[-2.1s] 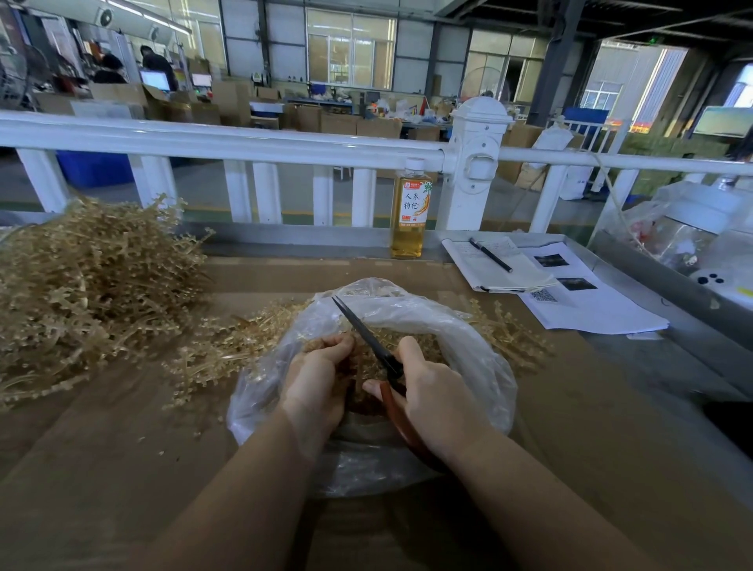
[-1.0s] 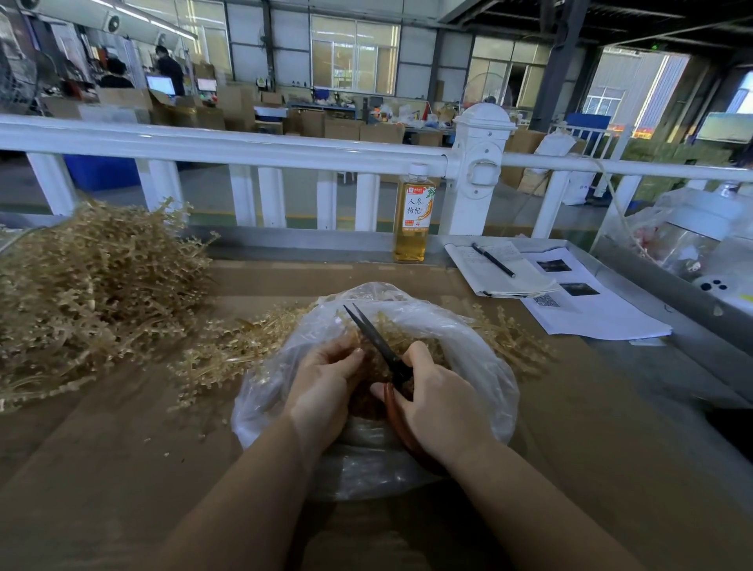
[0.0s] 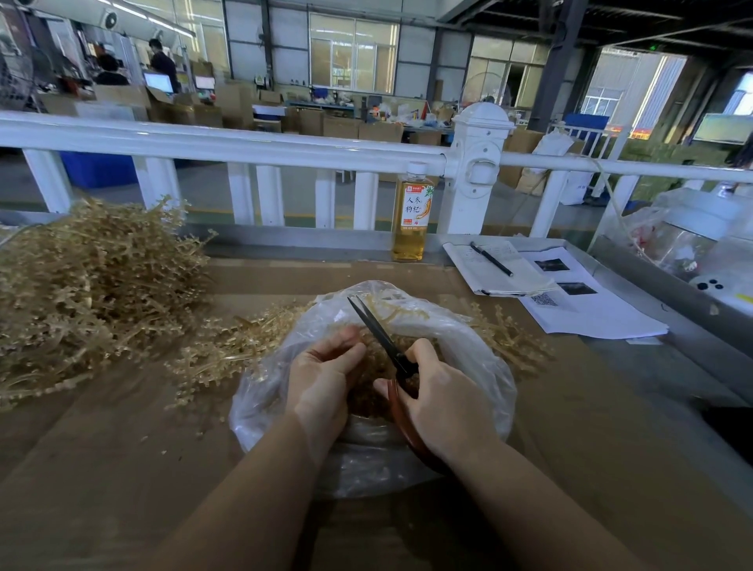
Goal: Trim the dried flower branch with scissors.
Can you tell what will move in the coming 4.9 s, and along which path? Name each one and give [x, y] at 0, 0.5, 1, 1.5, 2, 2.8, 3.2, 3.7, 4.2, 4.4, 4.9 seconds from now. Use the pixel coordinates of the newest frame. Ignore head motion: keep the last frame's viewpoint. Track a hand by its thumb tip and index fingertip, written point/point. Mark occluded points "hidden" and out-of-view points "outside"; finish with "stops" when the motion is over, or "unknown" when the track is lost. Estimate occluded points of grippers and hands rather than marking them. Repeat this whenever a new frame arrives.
left hand: [363, 349]/[361, 332] [364, 351]/[359, 333] [355, 347]/[353, 325] [359, 349]/[361, 327] [359, 349]/[357, 325] [359, 350]/[351, 328] [366, 355]/[357, 333] [355, 335]/[352, 332] [360, 335]/[358, 333] [351, 334]/[355, 333] [348, 340]/[358, 339]
right hand: [372, 375]/[400, 357] [371, 380]/[398, 359] [370, 393]/[396, 368] [365, 391]/[396, 371] [367, 389]/[396, 370] [368, 387]/[397, 369] [380, 369]/[405, 355] [377, 379]/[402, 358] [375, 380]/[401, 363] [377, 377]/[403, 361] [366, 390]/[395, 366]

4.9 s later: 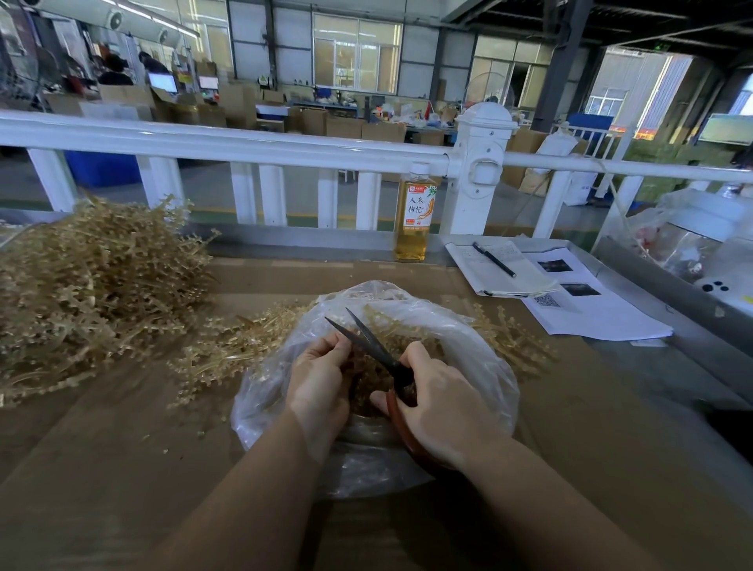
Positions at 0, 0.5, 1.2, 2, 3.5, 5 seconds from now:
red-handled scissors: [398, 371] [387, 363] [395, 373] [389, 366] [386, 357] [417, 311]
left hand: [349, 340]/[359, 340] [355, 338]/[355, 348] [350, 335]/[354, 339] [353, 338]/[350, 343] [357, 339]/[355, 342] [395, 352]/[385, 344]
right hand: [367, 390]/[396, 366] [356, 375]/[386, 361] [363, 387]/[392, 367] [360, 376]/[390, 362] [367, 364]/[388, 346] [396, 331]/[408, 308]

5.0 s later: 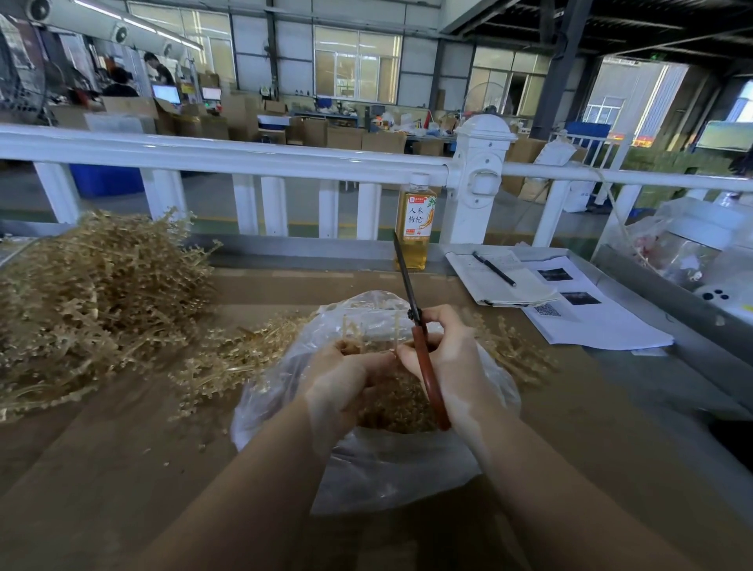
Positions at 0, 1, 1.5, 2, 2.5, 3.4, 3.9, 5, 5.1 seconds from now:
red-handled scissors: [418, 323] [416, 330] [405, 333] [424, 367] [410, 377] [410, 378] [408, 384] [401, 383] [401, 383]
golden dried flower branch: [372, 340] [371, 339] [367, 344] [351, 341] [342, 344] [332, 342] [323, 339] stops
left hand: [397, 364]/[386, 356] [378, 343]/[378, 353] [384, 357]/[365, 350] [368, 353]/[346, 351] [364, 354]/[338, 354] [359, 356]/[325, 349] [354, 351]/[319, 342] [350, 351]/[327, 344] [351, 351]/[327, 344]
right hand: [397, 342]/[409, 320] [388, 359]/[404, 329] [379, 363]/[395, 328] [389, 377]/[419, 363] [387, 398]/[404, 370] [380, 397]/[404, 376] [380, 399]/[403, 382] [370, 400]/[396, 382] [370, 397]/[396, 381]

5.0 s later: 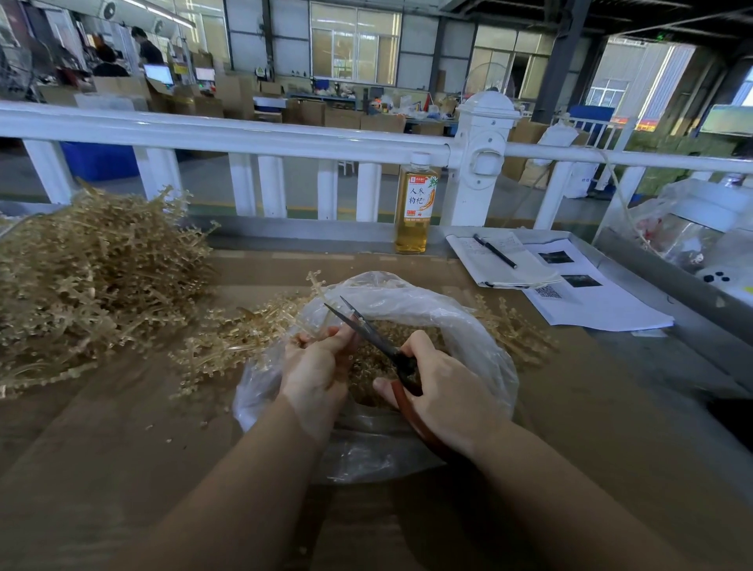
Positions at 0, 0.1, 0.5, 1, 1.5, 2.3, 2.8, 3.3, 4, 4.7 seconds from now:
golden dried flower branch: [326, 318] [326, 318] [330, 318] [331, 319] [334, 319] [334, 313] [333, 314] [336, 318] [340, 321] [344, 324]
left hand: [351, 331]/[327, 324] [351, 331]/[328, 324] [355, 332]/[327, 327] [353, 338]/[328, 325] [354, 337]/[330, 325] [341, 315]/[348, 315] [352, 321]/[355, 325] [348, 326]/[346, 319] [355, 332]/[349, 327] [348, 327]/[353, 326]
right hand: [371, 378]/[397, 361] [371, 375]/[397, 360] [374, 373]/[399, 360] [392, 376]/[402, 358] [378, 378]/[405, 363] [380, 381]/[405, 363] [376, 382]/[402, 362] [372, 384]/[397, 366] [369, 376]/[396, 360] [370, 375]/[398, 360]

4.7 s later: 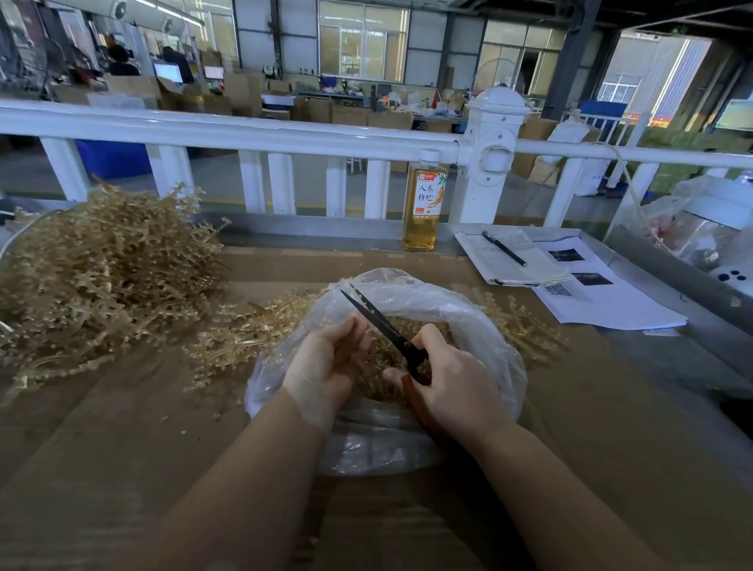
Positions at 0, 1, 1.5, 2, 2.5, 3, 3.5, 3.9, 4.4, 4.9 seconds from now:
left hand: [359, 323]/[364, 322] [362, 324]/[362, 322] [366, 327]/[369, 328] [360, 317]/[373, 322] [365, 319]/[371, 323] [363, 322]/[368, 324] [366, 317]/[373, 329] [370, 350]/[366, 336] [374, 333]/[363, 323] [363, 327]/[354, 317]
right hand: [381, 371]/[408, 356] [381, 379]/[407, 358] [376, 369]/[403, 354] [379, 371]/[402, 352] [379, 367]/[406, 352] [381, 367]/[408, 352] [384, 366]/[413, 353] [402, 351]/[416, 336] [401, 356]/[414, 344] [383, 368]/[406, 347]

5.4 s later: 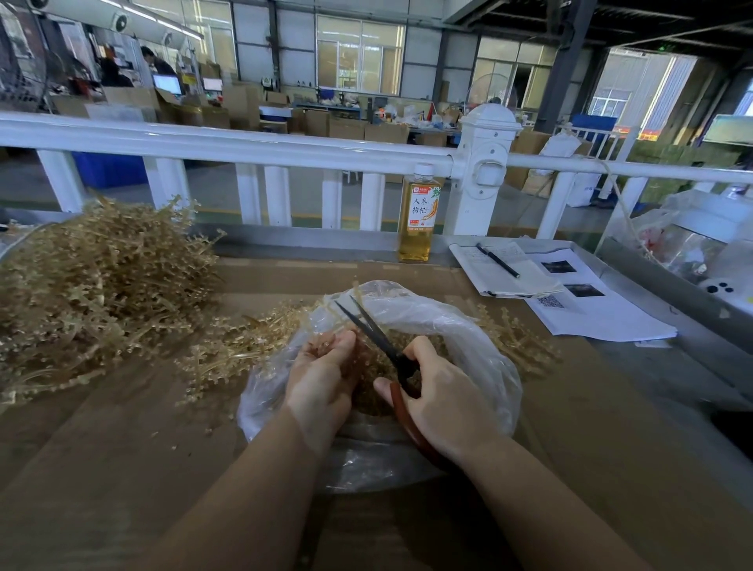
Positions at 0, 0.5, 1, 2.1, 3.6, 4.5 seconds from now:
left hand: [354, 335]/[343, 332] [350, 338]/[334, 342] [357, 341]/[342, 340] [361, 339]/[351, 339] [348, 330]/[350, 329] [361, 332]/[359, 331]

